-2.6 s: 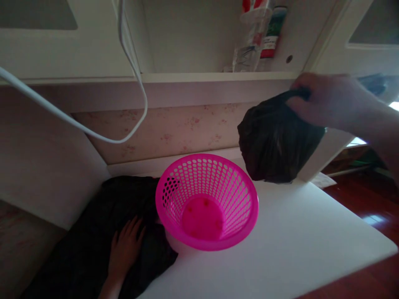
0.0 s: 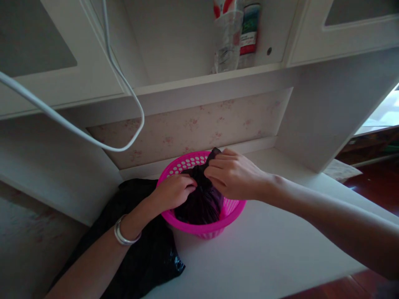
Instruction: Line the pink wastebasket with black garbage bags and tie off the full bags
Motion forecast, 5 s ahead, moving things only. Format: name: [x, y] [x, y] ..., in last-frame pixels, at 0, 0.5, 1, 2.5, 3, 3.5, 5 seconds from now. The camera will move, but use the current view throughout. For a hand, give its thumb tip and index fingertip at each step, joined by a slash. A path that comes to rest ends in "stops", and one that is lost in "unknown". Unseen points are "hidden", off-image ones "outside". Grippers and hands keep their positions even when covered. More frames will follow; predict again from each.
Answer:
black garbage bag with trash: [201, 198] [200, 194] [200, 197] [168, 192] [180, 197] [190, 177] [206, 202]
left hand: [194, 187]/[198, 189] [183, 177]/[187, 181] [188, 192]/[192, 185] unknown
right hand: [210, 179]/[210, 182] [214, 190]/[216, 192] [201, 192]/[205, 192] [209, 186]/[201, 182] [228, 195]/[213, 198] [238, 151]/[240, 133] [243, 198]/[247, 164]

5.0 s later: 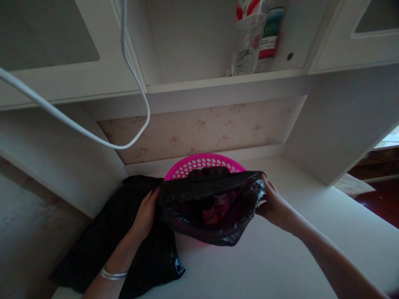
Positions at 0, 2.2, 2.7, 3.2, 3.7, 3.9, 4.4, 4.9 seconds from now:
black garbage bag with trash: [211, 206] hidden [206, 185] [203, 193] [208, 205] [209, 207] stops
pink plastic wastebasket: [207, 195] [207, 195] [207, 195] [207, 195] [206, 203] [207, 204] stops

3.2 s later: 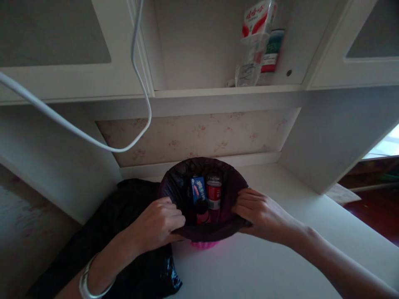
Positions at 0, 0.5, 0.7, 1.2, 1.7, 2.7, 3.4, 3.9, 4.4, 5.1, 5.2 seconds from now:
black garbage bag with trash: [204, 199] [206, 211] [206, 214] [207, 215] [207, 215] [209, 214] [206, 214] [206, 209] [207, 205] [201, 202] [199, 201]
pink plastic wastebasket: [204, 204] [205, 209] [205, 211] [205, 212] [205, 212] [206, 211] [204, 211] [205, 207] [206, 203] stops
left hand: [193, 238]/[176, 233] [161, 241]/[161, 225] [191, 248]/[193, 238] [261, 234]/[265, 231] [260, 228]/[262, 222] [216, 238]/[214, 229] unknown
right hand: [230, 224]/[236, 217] [251, 231]/[248, 216] [243, 240]/[232, 232] [242, 238]/[229, 230] [240, 237]/[234, 231] [233, 232]/[232, 225] [234, 237]/[230, 236] [245, 222]/[257, 208] [254, 216]/[256, 191] [241, 180]/[237, 168] [239, 179]/[236, 167]

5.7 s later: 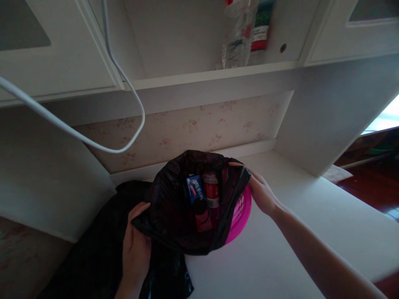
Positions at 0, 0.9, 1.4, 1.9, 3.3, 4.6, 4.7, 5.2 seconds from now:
black garbage bag with trash: [195, 203] [191, 197] [193, 188] [192, 192] [193, 182] [196, 185] [196, 188] [196, 204]
left hand: [140, 215]/[145, 207] [127, 187]/[140, 182] [129, 164]/[122, 165] [144, 159]/[149, 160] [131, 177]/[123, 172] [116, 169]/[126, 163] [112, 165]/[127, 160] [115, 174]/[136, 169]
right hand: [239, 168]/[228, 164] [238, 163]/[235, 150] [240, 129]/[241, 137] [218, 140]/[218, 140] [233, 144]/[234, 143] [250, 151]/[243, 145] [252, 147]/[244, 139] [250, 157]/[236, 148]

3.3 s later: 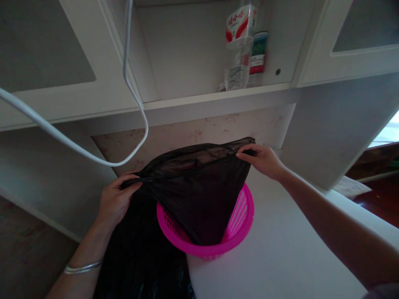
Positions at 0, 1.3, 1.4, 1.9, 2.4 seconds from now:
black garbage bag with trash: [198, 189] [202, 192] [201, 194] [201, 209] [199, 192]
left hand: [143, 182]/[137, 178] [133, 174]/[141, 170] [130, 171]/[141, 167] [135, 178]/[149, 175] [128, 172]/[133, 170]
right hand: [236, 154]/[237, 154] [251, 161]/[246, 155] [252, 158]/[246, 151] [250, 167]/[238, 158] [247, 153]/[241, 151]

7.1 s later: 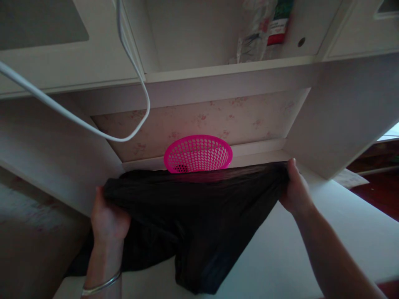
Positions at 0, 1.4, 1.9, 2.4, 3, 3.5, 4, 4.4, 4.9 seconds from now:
black garbage bag with trash: [206, 220] [205, 248] [208, 249] [209, 250] [209, 257] [203, 257] [204, 261] [207, 260] [206, 257]
left hand: [99, 184]/[115, 181] [195, 195]/[190, 207] [194, 198]/[188, 195] [214, 220]/[214, 211] [213, 218]/[214, 217] [200, 206]/[200, 209] [204, 218]/[203, 219] [209, 219]/[210, 220] [204, 220]/[207, 217]
right hand: [289, 158]/[269, 160] [209, 210]/[208, 217] [215, 214]/[207, 195] [214, 204]/[214, 202] [211, 209]/[205, 205] [229, 224]/[207, 211] [206, 225]/[199, 204] [212, 216]/[203, 211] [208, 227]/[200, 207]

